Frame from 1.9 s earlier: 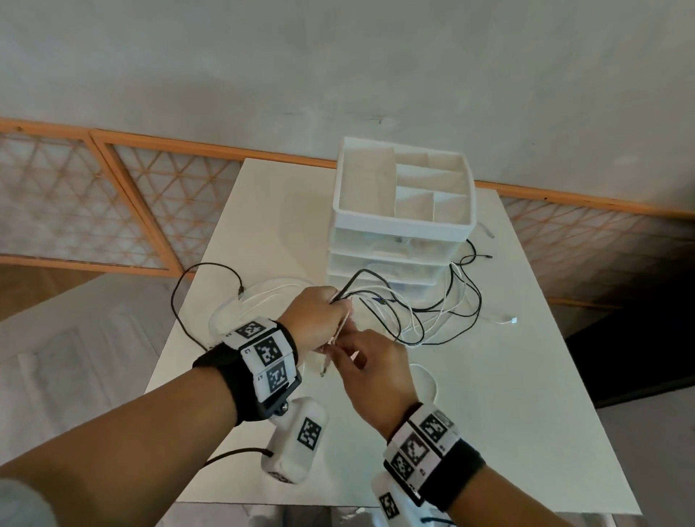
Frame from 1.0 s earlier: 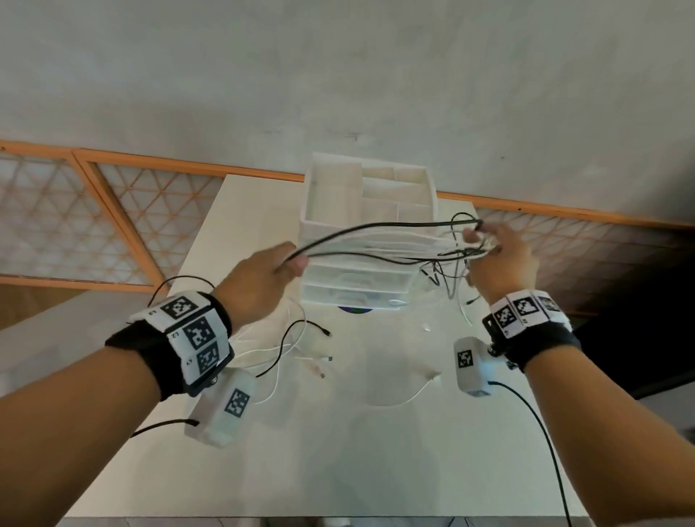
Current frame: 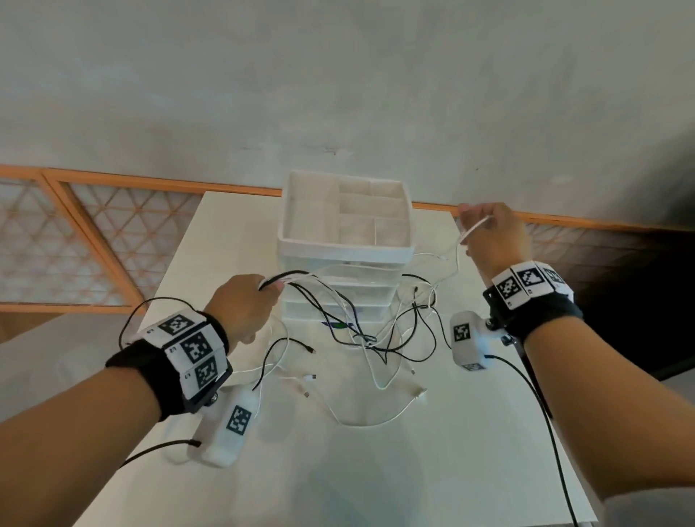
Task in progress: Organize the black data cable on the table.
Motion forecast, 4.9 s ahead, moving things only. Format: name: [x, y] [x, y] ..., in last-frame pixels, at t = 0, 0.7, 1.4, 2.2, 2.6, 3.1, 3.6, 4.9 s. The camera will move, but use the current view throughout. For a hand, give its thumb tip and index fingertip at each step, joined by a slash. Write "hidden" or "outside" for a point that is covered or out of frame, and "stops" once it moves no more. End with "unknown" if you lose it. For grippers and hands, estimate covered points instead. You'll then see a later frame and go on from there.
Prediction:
bundle of black and white cables: [364, 331] [376, 340] [376, 331] [375, 321] [366, 318] [357, 311] [360, 318] [360, 311]
left hand: [277, 280]/[271, 303] [298, 317]/[285, 337] [292, 307]/[283, 326] [302, 274]/[309, 267] [291, 276]/[303, 273] [284, 250]/[294, 252] [286, 267]/[297, 269] [271, 328]/[257, 357]
right hand: [463, 203]/[465, 218] [418, 132]/[434, 116] [448, 104]/[467, 109] [466, 168]/[471, 153] [424, 165]/[435, 150] [474, 337]/[484, 329] [420, 373]/[411, 379] [413, 304]/[413, 264]

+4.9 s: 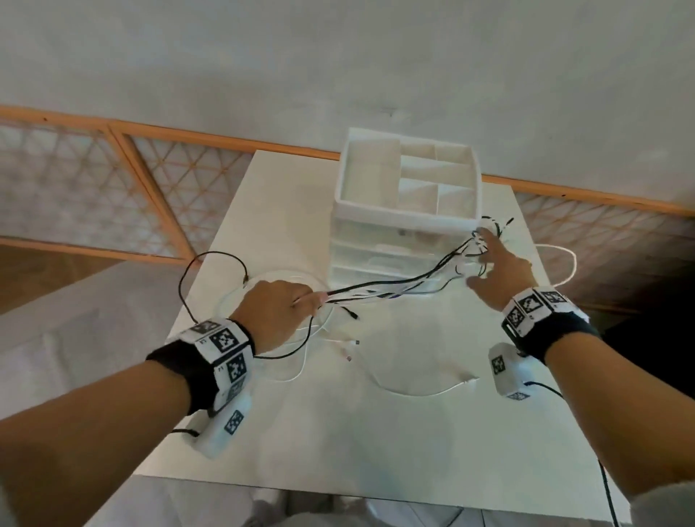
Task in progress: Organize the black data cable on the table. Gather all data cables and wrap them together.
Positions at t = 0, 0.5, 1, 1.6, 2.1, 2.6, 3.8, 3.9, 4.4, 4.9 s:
bundle of black and white cables: [413, 283] [360, 324] [338, 315] [462, 309] [411, 287] [425, 321] [397, 301] [405, 364] [421, 266] [428, 256]
black data cable: [180, 288] [180, 288] [189, 321] [375, 298] [413, 355] [363, 310] hidden hidden [381, 299] [410, 291]
left hand: [325, 290]/[308, 317] [317, 318]/[319, 308] [286, 346]/[291, 344] [290, 270]/[301, 262] [400, 333]/[413, 322] [346, 297]/[349, 258] [421, 248]/[393, 216] [440, 277]/[412, 259] [375, 212]/[351, 253] [329, 278]/[319, 298]
right hand: [468, 281]/[473, 239] [351, 328]/[360, 347] [324, 314]/[323, 328] [470, 261]/[457, 289] [393, 287]/[384, 305] [404, 292]/[396, 279] [378, 305]/[380, 280] [390, 295]/[385, 275] [451, 304]/[458, 299] [501, 215]/[505, 200]

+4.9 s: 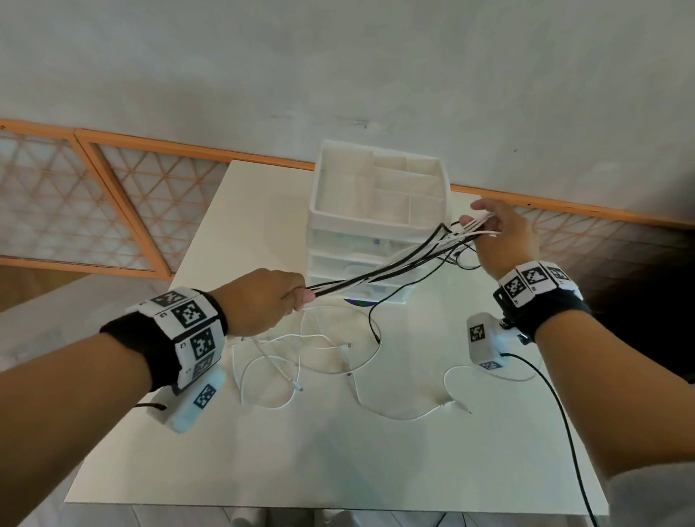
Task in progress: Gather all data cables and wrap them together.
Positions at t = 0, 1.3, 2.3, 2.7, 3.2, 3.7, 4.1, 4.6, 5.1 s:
bundle of black and white cables: [402, 264] [373, 304] [328, 297] [361, 317] [356, 311] [362, 254] [376, 320] [372, 316] [358, 301]
thick white data cable: [369, 359] [369, 359] [305, 314] [326, 202] [491, 212] [365, 288] [484, 246] [482, 218] hidden
left hand: [306, 288]/[295, 308] [281, 295]/[277, 312] [291, 267]/[285, 283] [327, 278]/[323, 294] [288, 261]/[280, 282] [353, 243]/[345, 264] [301, 280]/[295, 298] [307, 271]/[305, 291] [352, 274]/[334, 300]
right hand: [469, 224]/[473, 210] [443, 315]/[443, 284] [339, 240]/[344, 263] [379, 212]/[375, 222] [515, 237]/[507, 240] [342, 283]/[368, 302] [494, 223]/[474, 264] [489, 189]/[494, 179] [331, 321]/[339, 285]

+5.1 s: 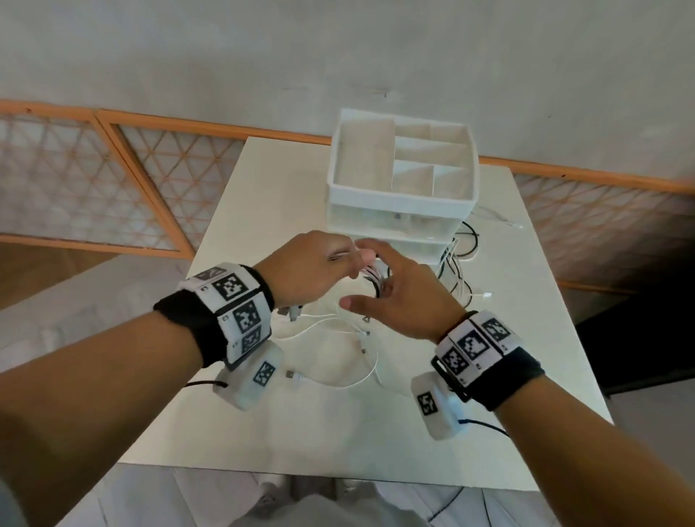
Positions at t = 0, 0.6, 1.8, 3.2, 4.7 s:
bundle of black and white cables: [378, 277] [386, 305] [394, 300] [404, 277] [384, 285]
thin white data cable: [367, 372] [336, 382] [490, 199] hidden hidden
short white data cable: [393, 393] [393, 393] [393, 393] [438, 339] [511, 151]
left hand: [371, 250]/[352, 277] [301, 318]/[292, 332] [326, 265]/[293, 286] [358, 249]/[359, 262] [318, 223]/[293, 245]
right hand: [350, 298]/[357, 261] [349, 385]/[344, 367] [523, 146]/[526, 164] [440, 302]/[432, 285] [544, 166]/[532, 179]

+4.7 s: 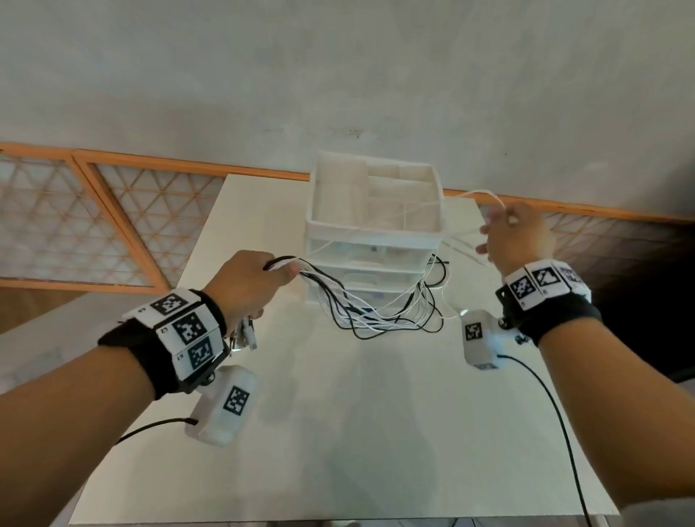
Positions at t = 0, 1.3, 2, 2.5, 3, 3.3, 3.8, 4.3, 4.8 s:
bundle of black and white cables: [364, 315] [356, 333] [343, 314] [342, 291] [332, 305] [337, 304] [329, 308] stops
left hand: [298, 259]/[275, 280] [289, 331]/[285, 346] [324, 311]/[327, 313] [303, 234]/[339, 289] [347, 258]/[331, 283] [322, 258]/[318, 291] [309, 271]/[320, 290] [307, 277]/[295, 304] [343, 265]/[315, 335]
right hand: [499, 202]/[490, 213] [380, 367]/[382, 300] [311, 332]/[300, 284] [328, 293]/[314, 264] [316, 303]/[308, 303] [325, 306]/[311, 304] [318, 306]/[308, 272] [341, 316]/[329, 305] [335, 318]/[332, 320]

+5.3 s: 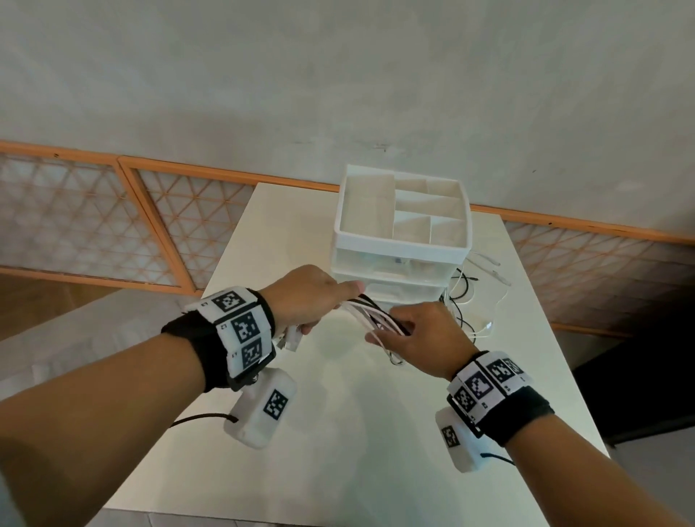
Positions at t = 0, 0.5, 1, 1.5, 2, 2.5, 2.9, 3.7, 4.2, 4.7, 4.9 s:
bundle of black and white cables: [375, 313] [387, 288] [389, 278] [416, 271] [390, 315] [380, 335] [398, 337] [412, 309] [393, 306] [376, 265] [374, 274]
left hand: [363, 285]/[331, 311] [341, 214]/[326, 245] [289, 192]/[290, 220] [311, 233]/[308, 256] [343, 250]/[329, 275] [352, 267]/[344, 289] [372, 268]/[370, 283] [327, 199]/[327, 231] [315, 231]/[314, 253] [338, 237]/[329, 271] [321, 278]/[319, 313]
right hand: [366, 331]/[399, 341] [424, 339]/[443, 348] [460, 319]/[463, 335] [555, 261]/[549, 237] [418, 268]/[415, 252] [359, 303]/[360, 299] [382, 299]/[392, 303] [473, 335]/[476, 342] [476, 337]/[471, 302] [394, 282]/[379, 273] [427, 279]/[404, 257]

